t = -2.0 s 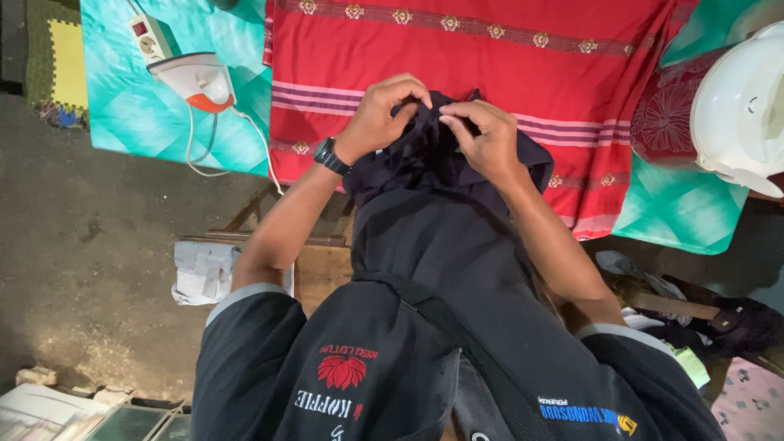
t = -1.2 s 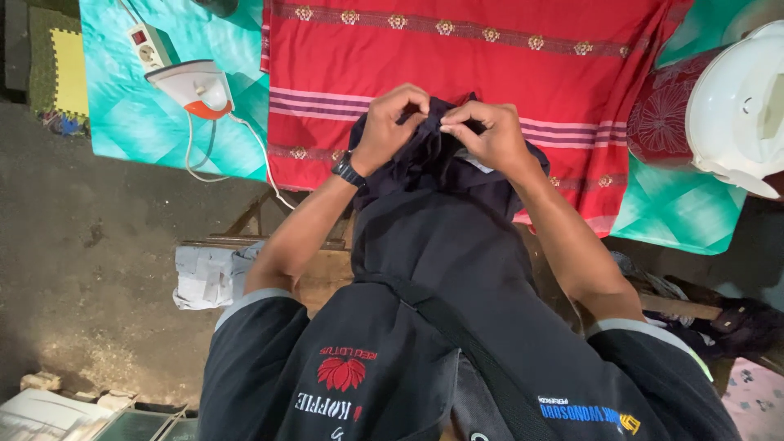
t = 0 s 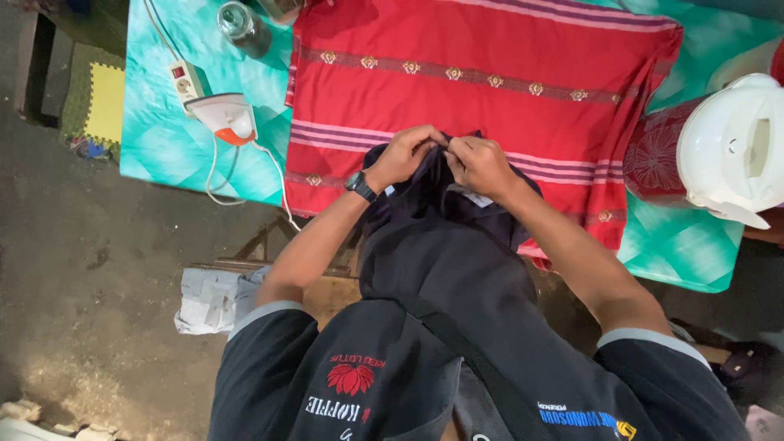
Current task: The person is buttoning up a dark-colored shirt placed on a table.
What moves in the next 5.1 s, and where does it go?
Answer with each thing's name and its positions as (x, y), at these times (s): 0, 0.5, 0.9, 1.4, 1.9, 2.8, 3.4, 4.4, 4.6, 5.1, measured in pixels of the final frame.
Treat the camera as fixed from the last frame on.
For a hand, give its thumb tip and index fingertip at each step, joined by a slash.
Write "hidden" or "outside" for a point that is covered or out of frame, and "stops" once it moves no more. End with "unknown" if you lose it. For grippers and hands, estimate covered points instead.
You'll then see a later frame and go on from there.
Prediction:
dark navy button-up shirt: (446, 194) (445, 199) (443, 207) (444, 209) (446, 213) (452, 214) (455, 213) (456, 191) (461, 193) (453, 179)
left hand: (433, 145)/(441, 141) (436, 155)/(444, 155) (436, 154)/(442, 147) (435, 155)/(446, 140) (435, 152)/(442, 145) (443, 156)/(443, 147) (435, 143)/(440, 139) (447, 121)/(450, 118) (448, 123)/(451, 121) (390, 110)/(392, 107)
right hand: (446, 155)/(455, 152) (445, 169)/(453, 157) (443, 163)/(448, 155) (447, 164)/(447, 158) (445, 162)/(452, 154) (445, 159)/(451, 153) (449, 152)/(451, 148) (457, 126)/(460, 121) (457, 130)/(461, 113) (442, 222)/(445, 194)

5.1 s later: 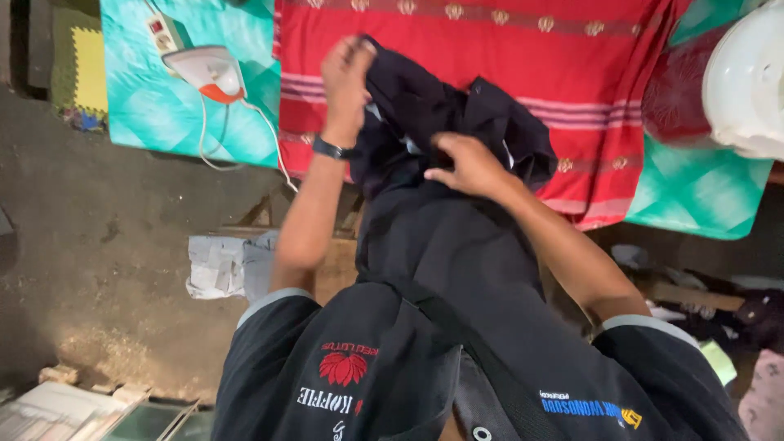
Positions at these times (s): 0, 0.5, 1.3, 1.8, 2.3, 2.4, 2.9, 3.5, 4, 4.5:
dark navy button-up shirt: (441, 123) (428, 138) (429, 146) (429, 151) (447, 148) (436, 141) (414, 138) (401, 141) (407, 139) (414, 147)
left hand: (367, 44)/(369, 41) (260, 52)/(268, 58) (288, 75)/(294, 79) (299, 74)/(305, 80) (325, 71)/(327, 75) (324, 73)/(326, 78) (317, 77)/(317, 85) (319, 82)/(320, 89) (364, 69)/(364, 67) (407, 83)/(407, 77)
right hand: (431, 171)/(434, 140) (507, 181)/(500, 179) (500, 183)/(490, 178) (492, 184)/(491, 181) unknown

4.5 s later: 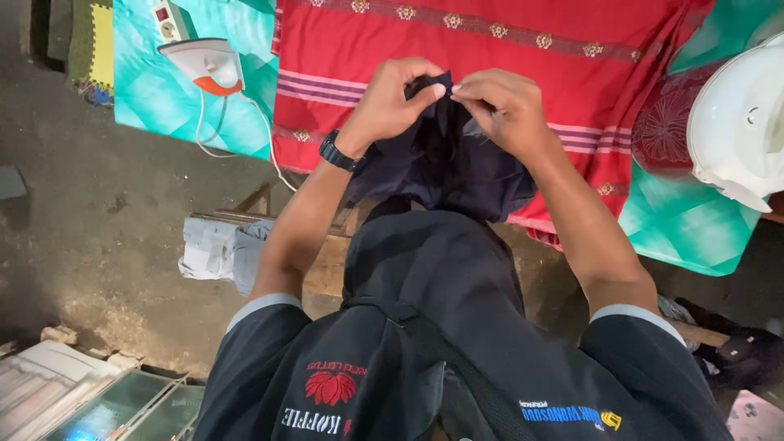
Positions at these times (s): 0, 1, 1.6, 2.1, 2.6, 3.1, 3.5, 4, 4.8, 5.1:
dark navy button-up shirt: (443, 157) (448, 157) (452, 157) (443, 155) (440, 158) (440, 158) (438, 133) (444, 112) (471, 134) (477, 129)
left hand: (442, 89)/(441, 82) (450, 100)/(456, 85) (443, 98)/(456, 92) (448, 93)/(455, 79) (459, 89)/(463, 82) (448, 81)/(457, 61) (445, 29)/(453, 19) outside/(438, 1) (466, 104)/(446, 113) (433, 87)/(435, 94)
right hand: (458, 99)/(462, 92) (461, 101)/(465, 83) (462, 104)/(471, 95) (460, 93)/(476, 91) (472, 90)/(483, 89) (467, 83)/(473, 82) (456, 38)/(463, 35) (450, 108)/(474, 83) (547, 94)/(541, 110) (568, 96)/(572, 126)

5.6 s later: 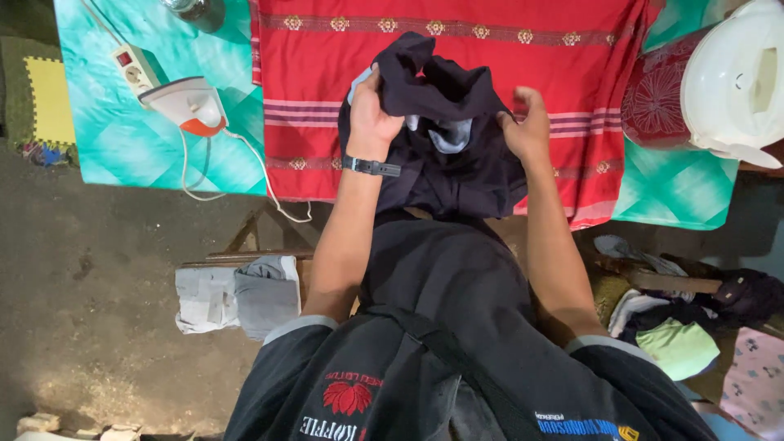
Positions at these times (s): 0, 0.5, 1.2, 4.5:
dark navy button-up shirt: (441, 137) (429, 127) (446, 128) (443, 154)
left hand: (377, 63)/(395, 54) (360, 46)/(354, 29) (360, 54)/(348, 67) (310, 25)/(298, 29)
right hand: (505, 110)/(506, 101) (505, 65)/(504, 43) (547, 73)/(543, 72) (587, 80)/(609, 67)

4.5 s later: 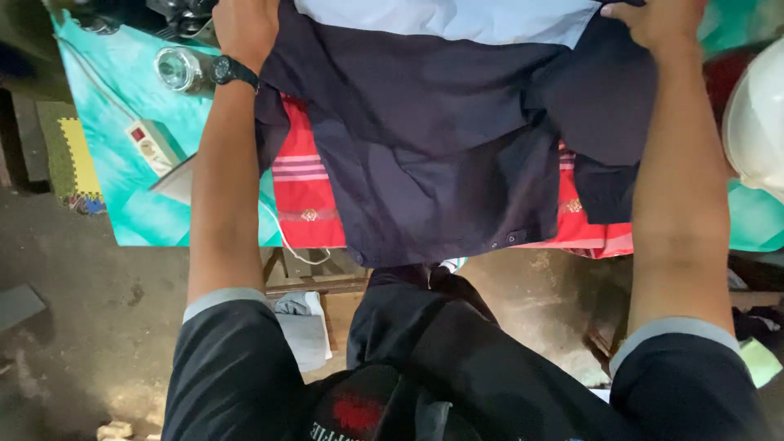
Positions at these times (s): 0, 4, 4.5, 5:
dark navy button-up shirt: (441, 129) (411, 100) (414, 159) (430, 199)
left hand: (279, 0)/(267, 6) (308, 51)/(306, 16) (393, 196)/(387, 182) (410, 217)/(409, 212)
right hand: (606, 24)/(632, 5) (506, 27)/(517, 12) (432, 208)/(432, 187) (436, 243)/(438, 217)

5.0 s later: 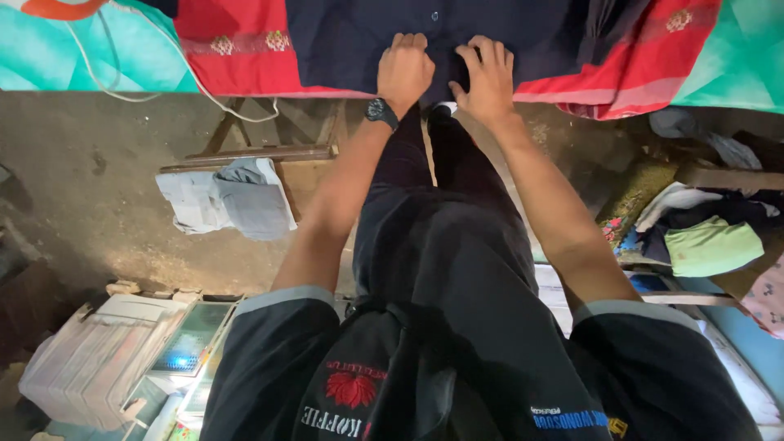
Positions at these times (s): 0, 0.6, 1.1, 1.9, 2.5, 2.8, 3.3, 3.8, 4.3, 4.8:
dark navy button-up shirt: (447, 25) (449, 31) (447, 13) outside outside outside outside outside stops
left hand: (421, 54)/(419, 46) (429, 50)/(419, 43) (428, 64)/(433, 51) (437, 58)/(440, 57) (453, 50)/(455, 51) (451, 47)/(456, 49) (458, 49)/(458, 48) (455, 43)/(458, 38) (448, 39)/(451, 37) (458, 44)/(457, 38)
right hand: (452, 87)/(457, 49) (448, 66)/(448, 59) (446, 70)/(447, 57) (465, 40)/(479, 41) (466, 48)/(472, 37) (462, 54)/(466, 46) (474, 54)/(470, 48) (475, 42)/(470, 39) (466, 48)/(465, 35) (465, 47)/(467, 40)

